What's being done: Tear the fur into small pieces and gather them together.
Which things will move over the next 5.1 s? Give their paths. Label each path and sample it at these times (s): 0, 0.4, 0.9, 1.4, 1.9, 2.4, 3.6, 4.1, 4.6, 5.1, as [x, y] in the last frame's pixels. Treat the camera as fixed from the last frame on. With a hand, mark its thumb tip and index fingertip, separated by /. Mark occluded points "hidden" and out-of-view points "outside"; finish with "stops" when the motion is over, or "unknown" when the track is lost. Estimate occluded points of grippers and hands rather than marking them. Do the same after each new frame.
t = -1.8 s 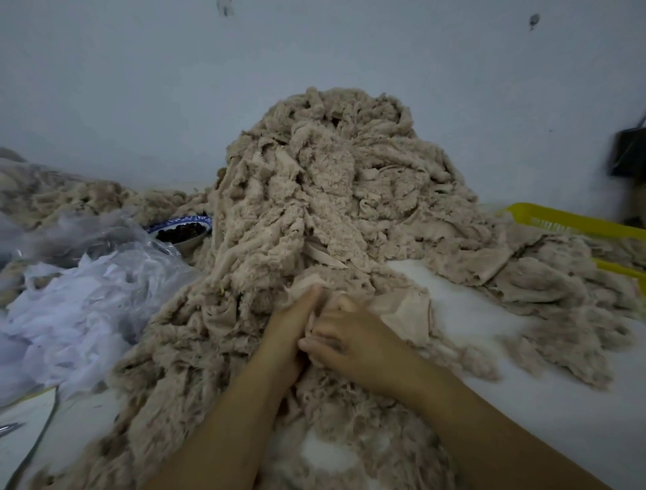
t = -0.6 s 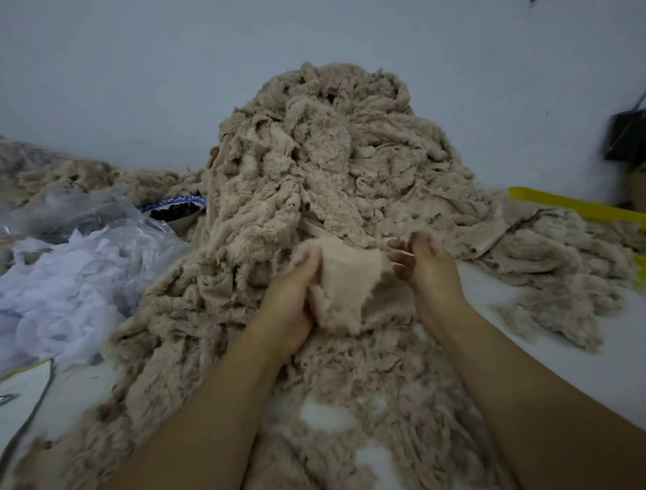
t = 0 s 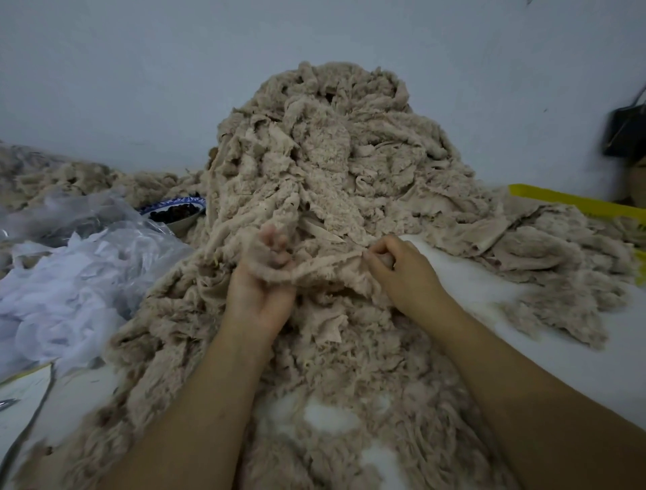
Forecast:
beige fur piece: [321, 271] [330, 284] [326, 265] [317, 272] [328, 258] [548, 248] stops
beige fur piece: hidden hidden hidden hidden hidden [362, 303] [362, 284] [347, 266] [352, 291] [322, 261]
left hand: [272, 243]/[282, 226] [333, 248]/[337, 252] [307, 244]/[320, 252] [291, 228]/[304, 232] [324, 234]/[359, 254] [345, 282]/[339, 268] [346, 280]/[340, 267] [274, 242]/[287, 226] [351, 254]/[358, 266] [278, 228]/[299, 229]
right hand: [363, 252]/[368, 264] [342, 256]/[348, 258] [369, 237]/[368, 256] [371, 233]/[369, 253] [317, 281]/[312, 277] [370, 245]/[357, 262] [377, 231]/[379, 248] [395, 218]/[390, 227] [349, 236]/[338, 219] [374, 252]/[376, 260]

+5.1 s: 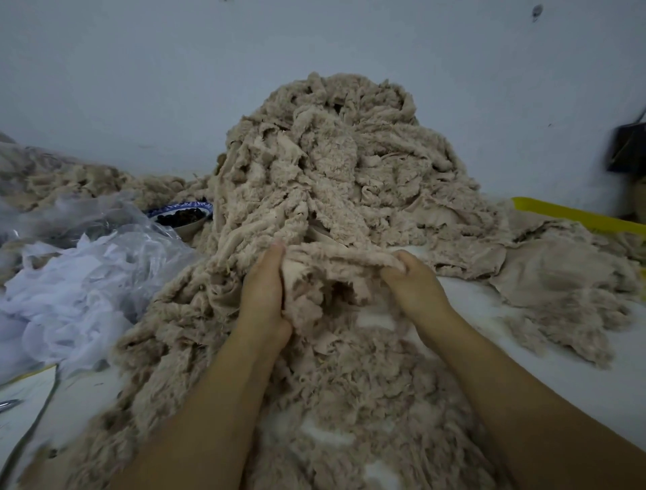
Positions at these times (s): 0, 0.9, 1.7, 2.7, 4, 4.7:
beige fur piece: [328, 273] [292, 267] [307, 264] [364, 256] [359, 279] [360, 279]
left hand: [285, 239]/[306, 240] [267, 237]/[286, 248] [313, 246]/[299, 262] [378, 303]/[364, 278] [287, 273]/[295, 277] [326, 265]/[336, 266]
right hand: [380, 266]/[383, 274] [350, 273]/[352, 266] [338, 307]/[326, 293] [373, 265]/[359, 271] [374, 252]/[394, 272] [384, 249]/[380, 270]

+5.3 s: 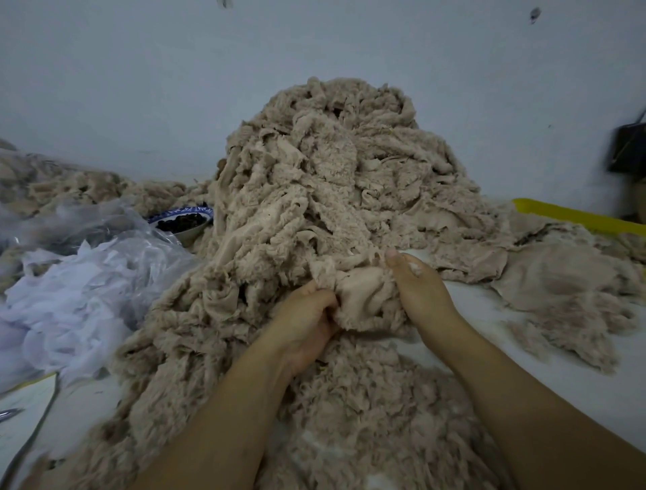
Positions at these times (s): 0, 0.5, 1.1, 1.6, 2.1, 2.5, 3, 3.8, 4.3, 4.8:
beige fur piece: [361, 293] [350, 297] [365, 274] [397, 265] [367, 266] [351, 279] [365, 287] [289, 270] [390, 261] [551, 216]
left hand: [341, 308]/[355, 284] [347, 268]/[359, 272] [279, 250]/[284, 273] [299, 243]/[323, 274] [327, 257]/[324, 281] [327, 262]/[347, 259] [346, 259]/[378, 259] [296, 263]/[301, 250] [303, 257]/[330, 271] [338, 277]/[344, 288]
right hand: [386, 244]/[376, 265] [337, 283]/[332, 268] [395, 248]/[389, 257] [442, 225]/[424, 231] [394, 238]/[378, 240] [386, 243]/[377, 246] [404, 250]/[404, 267] [361, 272]/[373, 292] [404, 228]/[389, 239] [342, 299]/[334, 283]

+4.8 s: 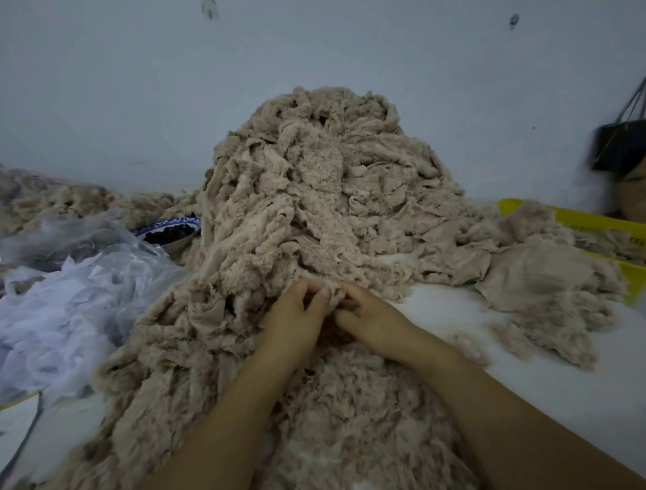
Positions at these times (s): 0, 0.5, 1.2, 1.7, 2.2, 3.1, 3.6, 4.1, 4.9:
beige fur piece: [325, 293] [319, 297] [310, 303] [311, 294] [289, 303] [291, 305] [343, 282] [335, 275] [346, 280]
left hand: [324, 285]/[329, 297] [359, 294]/[360, 314] [237, 268]/[234, 270] [287, 277]/[276, 283] [263, 285]/[248, 286] [249, 294]/[255, 288] [340, 291]/[353, 294] [317, 264]/[316, 293] [332, 272]/[336, 261]
right hand: [329, 307]/[319, 292] [334, 281]/[324, 310] [334, 300]/[325, 319] [362, 278]/[361, 273] [313, 311]/[338, 331] [329, 301]/[340, 326] [349, 272]/[330, 285] [357, 277]/[360, 307] [362, 248]/[348, 259]

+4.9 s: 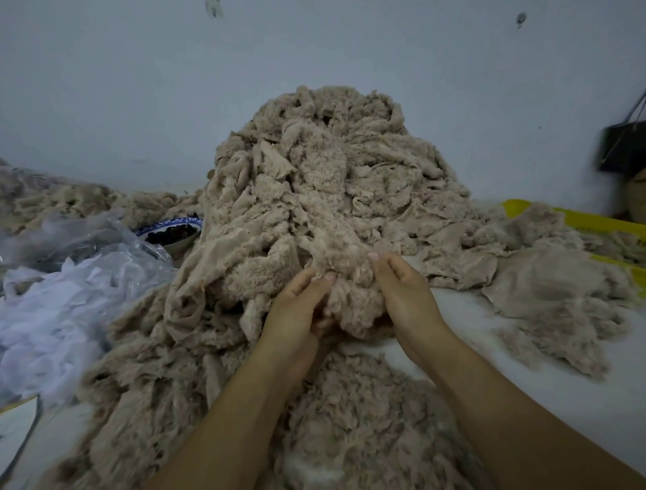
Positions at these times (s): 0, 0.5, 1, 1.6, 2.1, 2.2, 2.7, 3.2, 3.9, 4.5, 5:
beige fur piece: [349, 283] [346, 279] [350, 283] [344, 283] [328, 281] [328, 282] [315, 279] [329, 266] [320, 284] [327, 294] [333, 284]
left hand: [335, 275]/[339, 264] [314, 284]/[327, 291] [305, 260]/[306, 281] [327, 273]/[344, 278] [322, 270]/[339, 273] [319, 269]/[335, 274] [288, 260]/[317, 265] [303, 262]/[347, 263] [311, 263]/[337, 282] [356, 289]/[331, 239] [302, 262]/[317, 264]
right hand: [366, 250]/[352, 262] [376, 259]/[373, 270] [376, 259]/[363, 249] [376, 248]/[356, 265] [334, 269]/[335, 282] [346, 265]/[333, 281] [421, 250]/[415, 280] [335, 269]/[342, 295] [343, 287]/[357, 297] [376, 244]/[347, 283] [370, 269]/[398, 287]

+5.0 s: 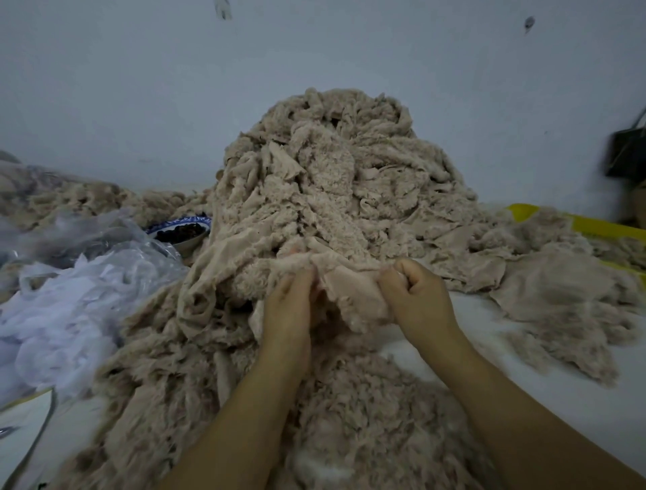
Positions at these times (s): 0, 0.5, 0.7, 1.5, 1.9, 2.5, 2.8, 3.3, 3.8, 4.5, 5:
beige fur piece: [343, 285] [332, 286] [336, 292] [361, 297] [374, 304] [303, 278] [344, 296] [357, 312] [364, 303] [433, 227] [470, 276]
left hand: [313, 262]/[328, 265] [275, 260]/[300, 242] [278, 264]/[299, 248] [368, 305]/[355, 330] [356, 283]/[378, 294] [255, 258]/[298, 241] [348, 270]/[367, 285] [319, 267]/[340, 286] [352, 270]/[336, 262] [300, 266]/[321, 272] [330, 302]/[318, 274]
right hand: [380, 270]/[409, 289] [413, 273]/[431, 288] [413, 268]/[425, 284] [363, 275]/[354, 286] [427, 262]/[409, 285] [348, 293]/[377, 313] [360, 267]/[356, 303] [362, 264]/[356, 271] [353, 266]/[364, 284] [444, 222]/[410, 223] [351, 310]/[348, 291]

